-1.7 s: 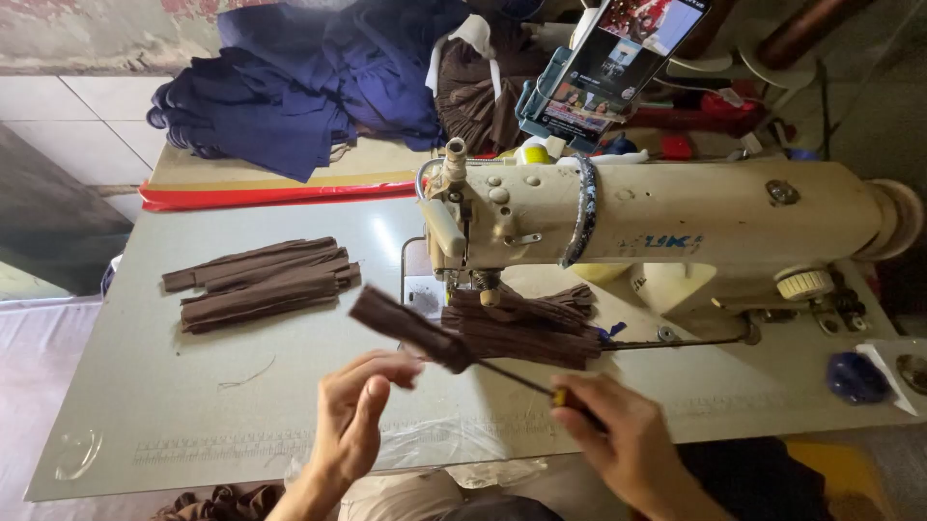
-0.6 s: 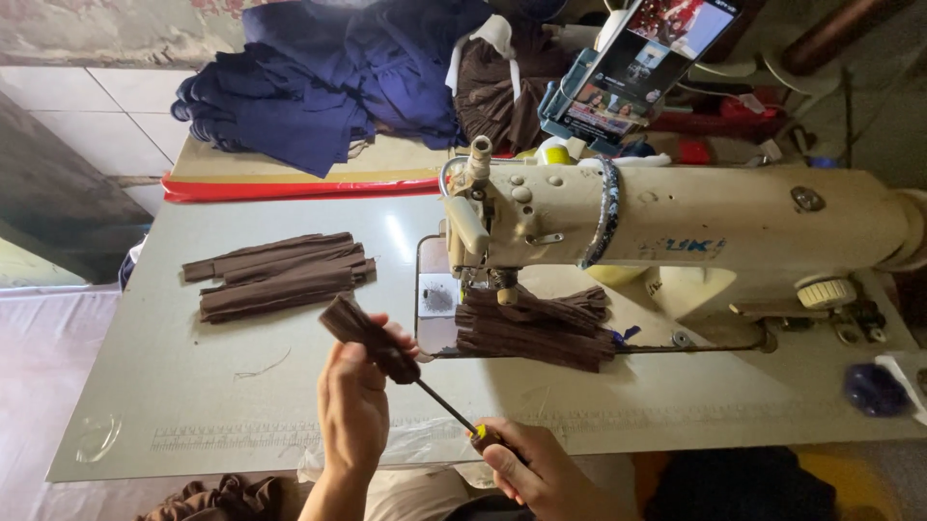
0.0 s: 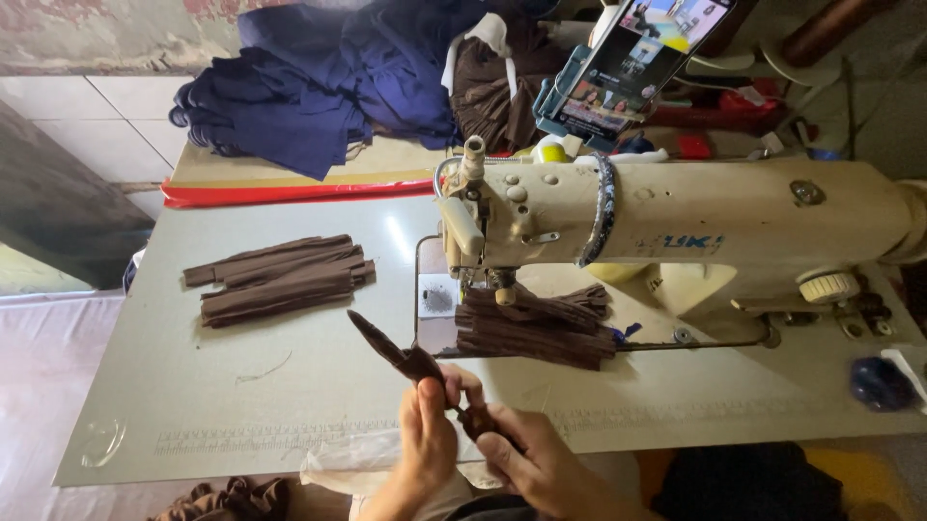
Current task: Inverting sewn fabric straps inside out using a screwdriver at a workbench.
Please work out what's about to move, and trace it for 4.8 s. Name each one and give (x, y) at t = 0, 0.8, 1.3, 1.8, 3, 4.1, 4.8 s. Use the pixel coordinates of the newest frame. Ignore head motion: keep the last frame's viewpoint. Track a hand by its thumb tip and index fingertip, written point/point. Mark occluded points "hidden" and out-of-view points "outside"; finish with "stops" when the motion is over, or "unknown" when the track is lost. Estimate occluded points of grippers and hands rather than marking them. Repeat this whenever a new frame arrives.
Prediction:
yellow and dark handled screwdriver: (448, 402) (453, 417) (433, 395) (515, 395) (553, 370) (480, 369) (515, 371)
brown fabric strap: (403, 359) (364, 362) (423, 387) (485, 443) (433, 405) (438, 397) (403, 378)
left hand: (425, 384)/(457, 405) (330, 359)/(374, 363) (418, 375)/(461, 382) (479, 452)/(460, 494) (451, 383)/(460, 385) (457, 393)/(463, 391) (426, 365)/(432, 357)
right hand: (478, 442)/(473, 445) (485, 456)/(472, 430) (482, 442)/(480, 449) (474, 464)/(494, 452) (513, 404)/(507, 396) (485, 412)/(488, 399) (491, 436)/(516, 436)

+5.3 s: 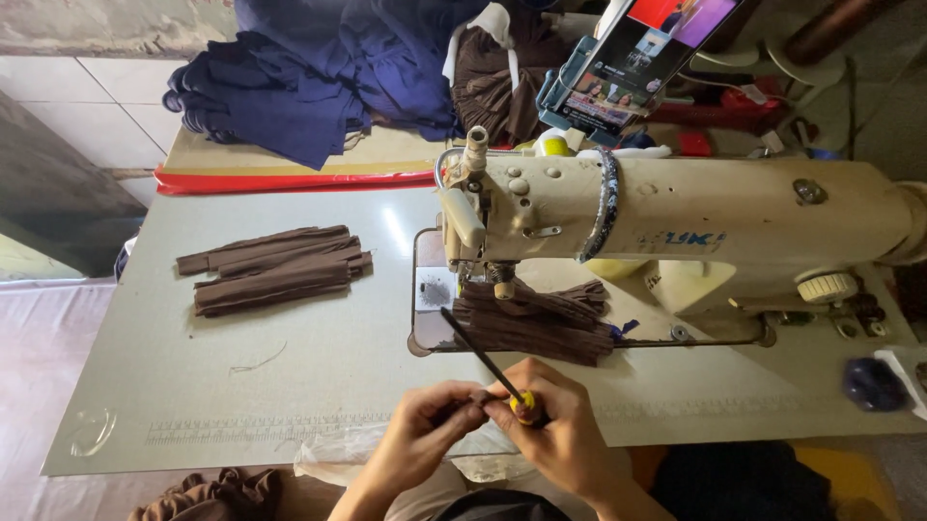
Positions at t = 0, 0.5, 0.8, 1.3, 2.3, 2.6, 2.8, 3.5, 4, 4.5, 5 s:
yellow and dark handled screwdriver: (503, 379) (501, 386) (516, 388) (506, 400) (501, 416) (502, 414) (500, 417) (523, 421) (638, 376) (601, 387) (546, 419)
brown fabric strap: (456, 410) (467, 418) (462, 430) (469, 445) (459, 456) (467, 452) (467, 449) (485, 441) (538, 349) stops
brown fabric strap: hidden hidden hidden hidden hidden hidden hidden hidden hidden (291, 280) (270, 276)
left hand: (480, 414)/(491, 400) (483, 413)/(502, 401) (501, 428)/(505, 429) (491, 424)/(492, 440) (475, 411)/(479, 429) (488, 425)/(495, 434) (487, 422)/(491, 430) (493, 412)/(497, 449) (467, 359)/(473, 336) (328, 286)/(329, 266) (253, 243)/(242, 225)
right hand: (488, 412)/(489, 402) (488, 423)/(492, 400) (491, 421)/(500, 417) (487, 444)/(494, 420) (487, 445)/(486, 412) (489, 448)/(492, 411) (487, 445)/(489, 409) (505, 435)/(518, 442) (607, 368)/(613, 369) (582, 407)/(603, 398) (543, 449)/(570, 432)

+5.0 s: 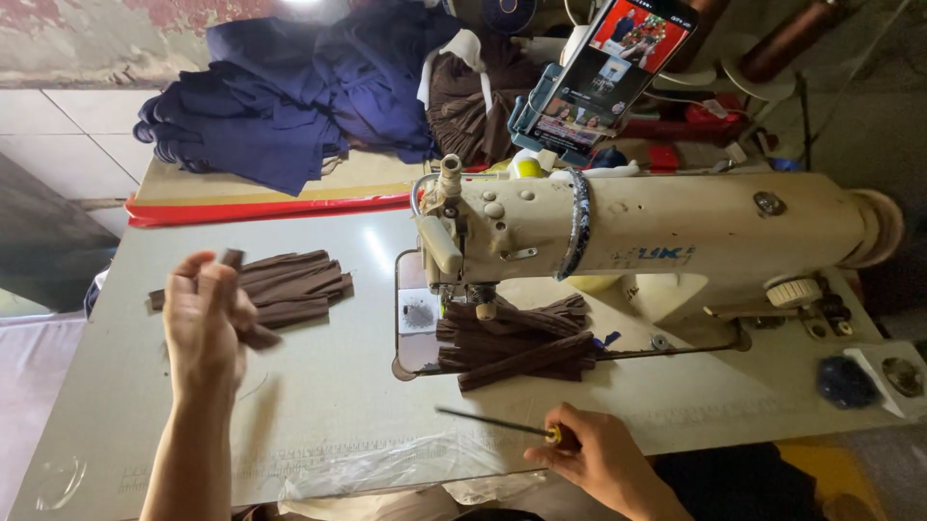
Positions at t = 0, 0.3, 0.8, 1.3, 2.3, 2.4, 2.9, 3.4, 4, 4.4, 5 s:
yellow and dark handled screwdriver: (527, 428) (536, 419) (565, 377) (562, 382) (564, 380) (565, 382) (576, 406) (579, 397) (586, 403) (586, 414) (550, 438)
brown fabric strap: (239, 301) (362, 413) (429, 391) (420, 394) (429, 398) (431, 401) (433, 424) (445, 420) (465, 427) (468, 444) (476, 440)
left hand: (219, 269)/(208, 250) (343, 355)/(369, 342) (418, 372)/(437, 357) (419, 379)/(422, 352) (426, 382)/(431, 369) (428, 384)/(434, 377) (448, 426)/(454, 421) (450, 419)/(466, 382) (498, 428)/(501, 424) (480, 432)/(480, 435) (507, 465)/(513, 449)
right hand: (525, 460)/(552, 440) (554, 457)/(550, 417) (592, 390)/(594, 357) (595, 397)/(593, 364) (596, 391)/(597, 361) (599, 391)/(597, 362) (617, 409)/(614, 385) (614, 407)/(610, 378) (622, 408)/(619, 381) (621, 420)/(619, 393) (568, 444)/(569, 418)

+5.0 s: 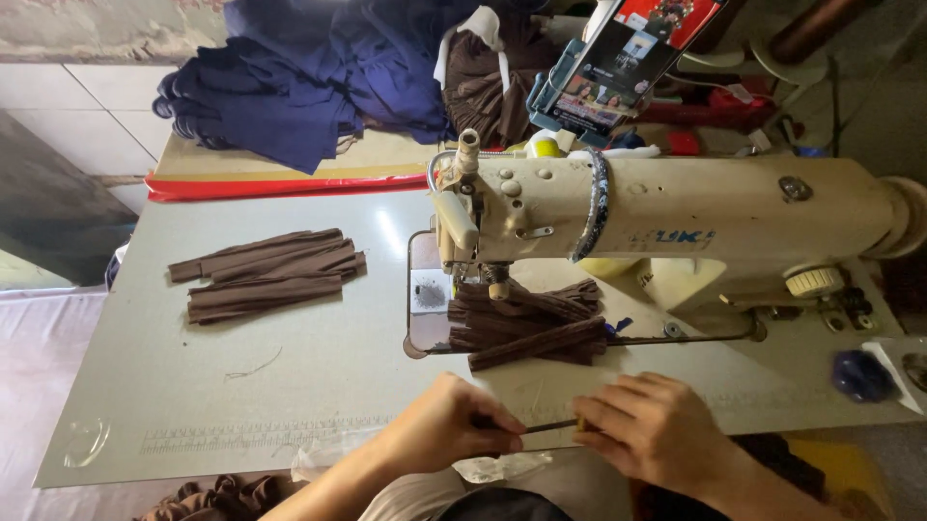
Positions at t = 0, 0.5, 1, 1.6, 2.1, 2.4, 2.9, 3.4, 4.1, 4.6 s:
yellow and dark handled screwdriver: (558, 426) (499, 404) (453, 420) (459, 410) (460, 411) (468, 399) (500, 408) (489, 414) (456, 412) (453, 413)
brown fabric strap: (485, 424) (403, 347) (379, 351) (387, 336) (379, 333) (454, 380) (394, 360) (398, 353) (416, 343) (388, 350)
left hand: (515, 449)/(521, 434) (398, 370)/(425, 360) (371, 357)/(414, 370) (378, 345)/(411, 364) (365, 342)/(408, 347) (445, 379)/(487, 393) (376, 365)/(422, 392) (375, 370)/(421, 392) (418, 373)/(454, 392) (367, 337)/(414, 322)
right hand: (576, 433)/(578, 407) (518, 434)/(514, 411) (475, 464)/(458, 435) (475, 454)/(473, 412) (482, 454)/(473, 420) (478, 444)/(468, 408) (525, 433)/(525, 394) (514, 442)/(512, 401) (480, 433)/(453, 427) (482, 441)/(458, 432)

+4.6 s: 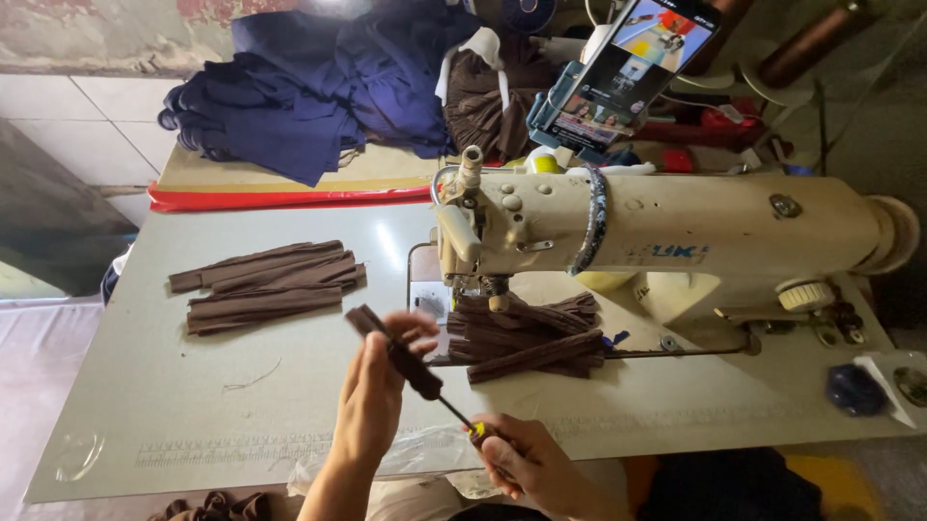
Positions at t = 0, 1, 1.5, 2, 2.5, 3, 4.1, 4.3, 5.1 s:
yellow and dark handled screwdriver: (459, 415) (660, 401) (654, 425) (648, 326) (632, 365) (646, 406) (597, 383) (616, 369) (619, 360)
brown fabric strap: (395, 352) (523, 450) (586, 407) (528, 329) (520, 332) stops
brown fabric strap: hidden hidden hidden hidden (252, 286) (252, 286) (459, 407) (464, 359) (456, 374)
left hand: (377, 338)/(423, 324) (474, 470)/(465, 481) (459, 467)/(466, 421) (441, 348)/(435, 313) (403, 334)/(404, 321) (330, 304)/(331, 302) (439, 372)/(445, 371) (455, 357)/(463, 367) (452, 352)/(459, 364)
right hand: (488, 443)/(464, 434) (577, 444)/(617, 443) (604, 460)/(626, 455) (605, 325)/(621, 309) (573, 371)/(597, 386) (585, 409)/(610, 423) (627, 409)/(625, 378) (651, 384)/(650, 350) (667, 375)/(661, 338)

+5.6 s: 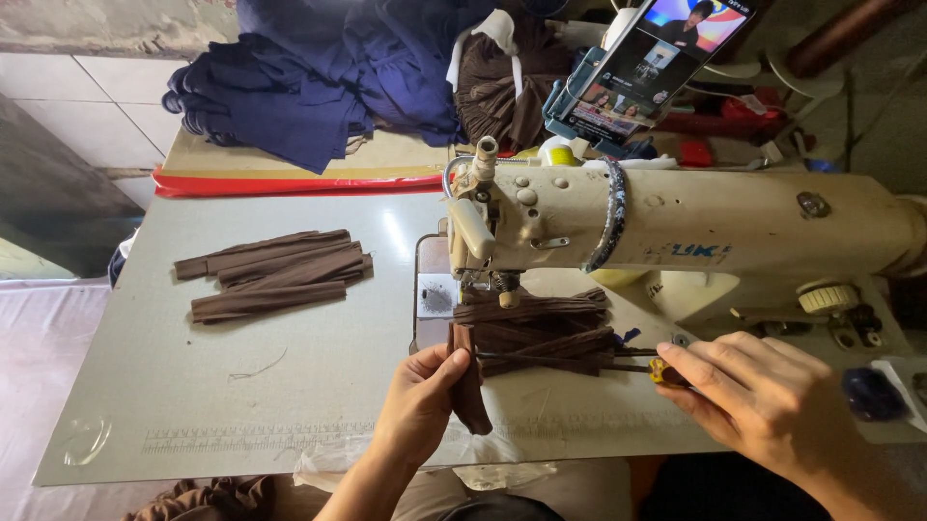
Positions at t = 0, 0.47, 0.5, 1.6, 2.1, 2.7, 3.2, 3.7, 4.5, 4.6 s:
yellow and dark handled screwdriver: (623, 368) (626, 372) (626, 373) (634, 416) (626, 423) (553, 400) (417, 296) (455, 324) stops
brown fabric strap: (466, 381) (467, 382) (467, 384) (518, 431) (492, 452) (466, 353) (417, 217) (469, 272) (487, 266) (485, 266)
left hand: (460, 355)/(470, 369) (469, 362)/(473, 379) (470, 364)/(473, 382) (518, 429)/(520, 426) (509, 441)/(509, 443) (437, 405)/(435, 417) (399, 232)/(424, 217) (446, 295)/(466, 284) (435, 316)/(430, 303) (438, 323)/(433, 307)
right hand: (671, 382)/(668, 347) (672, 386)/(668, 351) (672, 387)/(667, 351) (684, 427)/(675, 393) (666, 437)/(658, 403) (584, 430)/(568, 409) (423, 333)/(415, 309) (481, 322)/(478, 274) (463, 318)/(465, 293) (459, 320)/(455, 293)

